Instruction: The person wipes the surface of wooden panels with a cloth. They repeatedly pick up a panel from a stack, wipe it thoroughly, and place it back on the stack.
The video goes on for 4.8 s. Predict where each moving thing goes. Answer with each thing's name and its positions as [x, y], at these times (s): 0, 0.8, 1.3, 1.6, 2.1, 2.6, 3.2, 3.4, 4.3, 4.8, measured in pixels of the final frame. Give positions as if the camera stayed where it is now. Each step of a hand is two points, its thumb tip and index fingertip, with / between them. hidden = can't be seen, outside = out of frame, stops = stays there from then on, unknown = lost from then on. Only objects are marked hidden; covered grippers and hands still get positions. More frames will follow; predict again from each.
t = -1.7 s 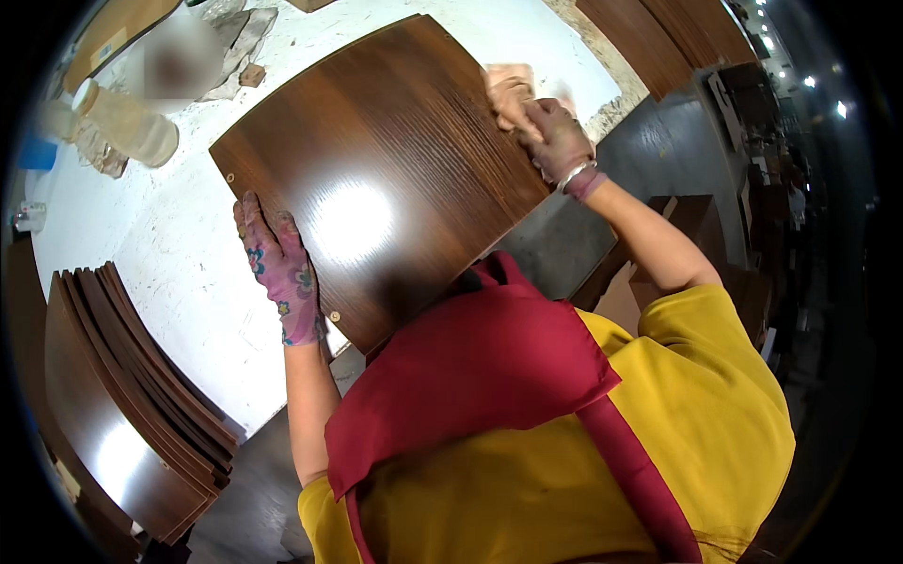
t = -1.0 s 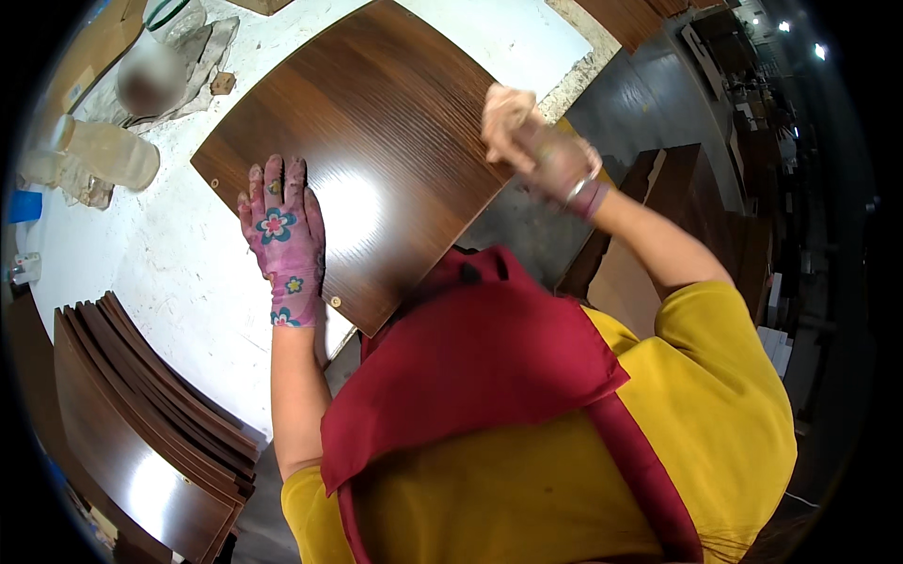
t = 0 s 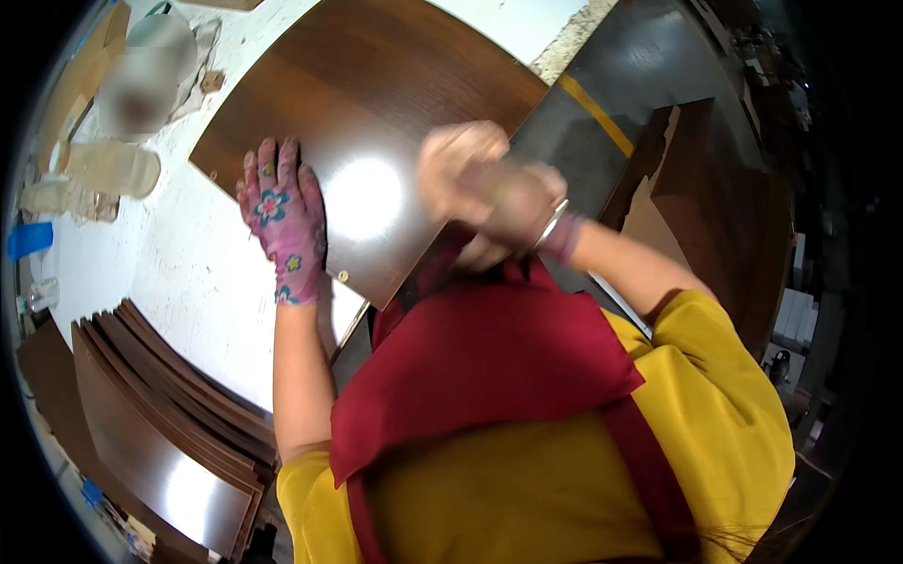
peach wiping cloth: [454, 162] [392, 239] [520, 86] [550, 71] [512, 36] [341, 32] outside [241, 87] [329, 25] [320, 30]
small brown block: [212, 80] [212, 80] [212, 80] [212, 80] [212, 80] [212, 80] [212, 80] [212, 80] [197, 122] hidden
left hand: [306, 167]/[294, 137] [310, 157]/[295, 134] [305, 166]/[294, 137] [302, 174]/[289, 142] [373, 93]/[356, 57] [378, 104]/[365, 67] [361, 176]/[338, 137] [362, 188]/[342, 151] [222, 146]/[210, 127] [175, 73]/[166, 51]
right hand: [482, 182]/[477, 170] [431, 269]/[432, 253] [489, 135]/[491, 119] [549, 90]/[543, 86] [545, 72]/[525, 47] outside/[340, 5] [311, 23]/[313, 30] [250, 92]/[249, 96] [345, 55]/[340, 36] [341, 57]/[330, 37]

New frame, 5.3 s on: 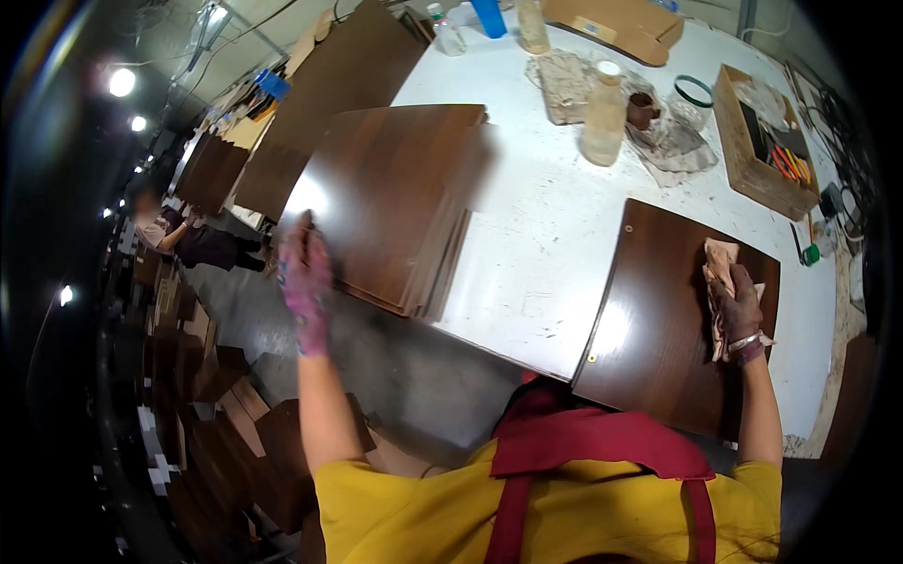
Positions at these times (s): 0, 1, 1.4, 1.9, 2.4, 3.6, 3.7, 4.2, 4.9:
peach wiping cloth: [721, 275] [557, 318] [747, 423] [595, 321] [739, 231] [684, 243] [708, 242] [731, 249] [612, 378]
dark wooden panel: [384, 204] [418, 243] [636, 303] [661, 321] [647, 318] [644, 320] [647, 321] [652, 322] [667, 327]
left hand: [326, 236]/[316, 214] [281, 318]/[284, 309] [475, 321]/[492, 315] [550, 336]/[553, 330] [570, 342]/[563, 318] [547, 334]/[551, 312] [552, 332]/[556, 311] [582, 284]/[582, 292] [597, 264]/[603, 279]
right hand: [712, 280]/[716, 266] [524, 259]/[509, 245] [745, 368]/[737, 338] [696, 306]/[699, 297] [717, 247]/[724, 250] [700, 271]/[708, 271] [722, 267]/[727, 271] [712, 275]/[719, 258] [612, 421]/[608, 399]

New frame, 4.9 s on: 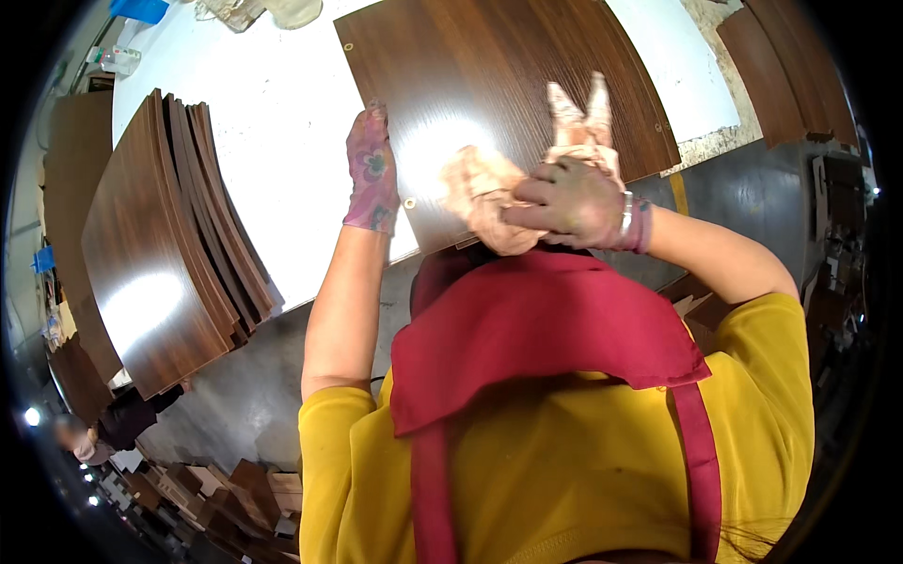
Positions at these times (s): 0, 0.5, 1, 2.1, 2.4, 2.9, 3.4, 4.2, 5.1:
peach wiping cloth: [490, 197] [449, 210] [480, 203] [435, 202] [460, 202] [662, 125] [701, 143] [651, 62] outside
dark wooden panel: [508, 106] [507, 104] [507, 100] [504, 101] [502, 108] [519, 86] [489, 90] [539, 66] [538, 81]
left hand: [374, 103]/[396, 112] [385, 102]/[391, 108] [389, 100]/[387, 105] [391, 107]/[392, 97] [393, 98]/[393, 99] [388, 95]/[398, 96] [356, 76]/[350, 65] outside outside
right hand: [530, 239]/[505, 222] [517, 247]/[479, 226] [526, 247]/[491, 228] [476, 242]/[462, 219] [505, 220]/[508, 207] [631, 123]/[623, 126] [664, 129]/[666, 120] [664, 63]/[656, 54] [601, 15]/outside

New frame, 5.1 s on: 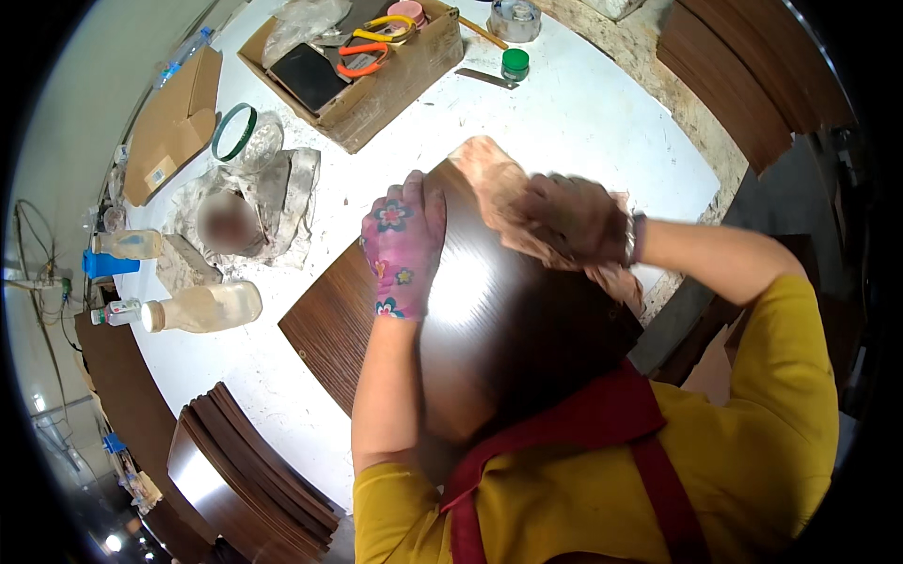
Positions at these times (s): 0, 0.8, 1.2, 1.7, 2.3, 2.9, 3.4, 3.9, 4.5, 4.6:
peach wiping cloth: [497, 190] [644, 208] [588, 226] [524, 171] [326, 496] [547, 416] [354, 351] [379, 255] [298, 282] [295, 376]
dark wooden panel: [473, 310] [471, 304] [453, 322] [403, 386] stops
dark wooden panel: [226, 501] [226, 501] [226, 501] [226, 501] [241, 486] [304, 477] [434, 364] [425, 339] [431, 359] [440, 329]
left hand: [432, 193]/[408, 178] [371, 211]/[366, 194] [289, 333]/[282, 314] [267, 473]/[233, 460] [258, 546]/[265, 550] [316, 543]/[314, 518] [369, 449]/[366, 421] [353, 425]/[366, 407] [351, 407]/[332, 370] [347, 412]/[331, 373]
right hand: [508, 215]/[494, 192] [612, 217]/[612, 167] [582, 208]/[582, 175] [485, 158]/[474, 132] [274, 499]/[282, 476] [481, 391]/[425, 286] [412, 383]/[405, 360] [417, 262]/[403, 242] [303, 324]/[319, 285] [327, 301]/[341, 257]

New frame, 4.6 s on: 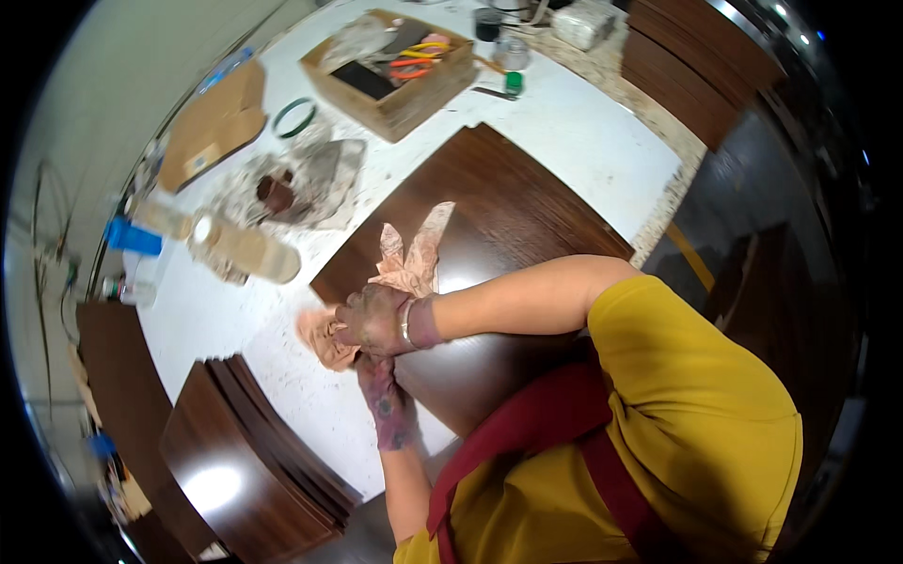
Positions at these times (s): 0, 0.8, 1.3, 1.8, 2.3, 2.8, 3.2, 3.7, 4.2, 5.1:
peach wiping cloth: [327, 334] [506, 138] [523, 138] [579, 170] [577, 206] [626, 185] [637, 177] [656, 151] [455, 413] [469, 411]
dark wooden panel: [473, 268] [528, 255] [545, 240] [535, 269] [491, 301] [497, 282] [505, 243] [505, 296] [496, 294] [481, 343]
left hand: [387, 344]/[370, 318] [468, 151]/[444, 149] [473, 151]/[454, 159] [456, 153]/[437, 147] [356, 306]/[363, 317] [302, 289]/[285, 277] [338, 331]/[322, 297] [392, 361]/[384, 332] [401, 300]/[351, 298] [403, 311]/[384, 292]
right hand: [368, 258]/[382, 225] [515, 153]/[510, 149] [492, 112]/[489, 107] [565, 155]/[562, 144] [566, 191]/[562, 164] [614, 149]/[588, 143] [650, 76]/[616, 90] [654, 134]/[650, 108] [501, 389]/[493, 388] [491, 415]/[482, 414]

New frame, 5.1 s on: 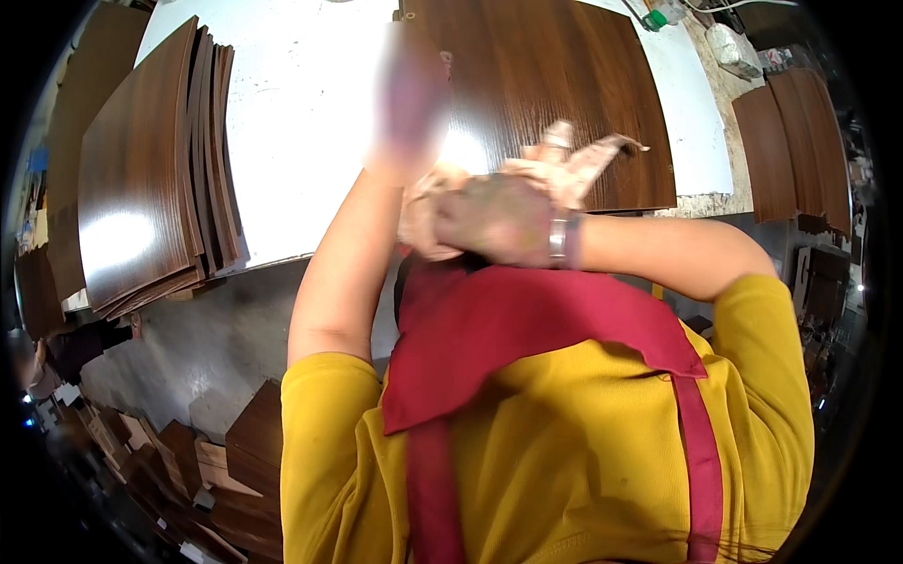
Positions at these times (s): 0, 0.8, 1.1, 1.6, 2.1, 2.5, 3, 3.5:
peach wiping cloth: [437, 211] [629, 133] [631, 168] [653, 171] [610, 178] [651, 141] [569, 52] [470, 157]
dark wooden panel: [543, 106] [615, 108] [619, 101] [618, 111] [609, 116] [615, 88] [549, 44] [549, 44]
left hand: [442, 72]/[435, 48] [542, 12]/outside [544, 10]/outside [541, 8]/outside [536, 9]/outside [538, 14]/outside [532, 11]/outside [99, 184]/[86, 177]
right hand: [458, 231]/[449, 225] [629, 168]/[627, 163] [658, 192]/[658, 183] [640, 213]/[648, 198] [625, 216]/[642, 205] [659, 173]/[654, 169] [580, 73]/[577, 67] [396, 138]/[398, 137]

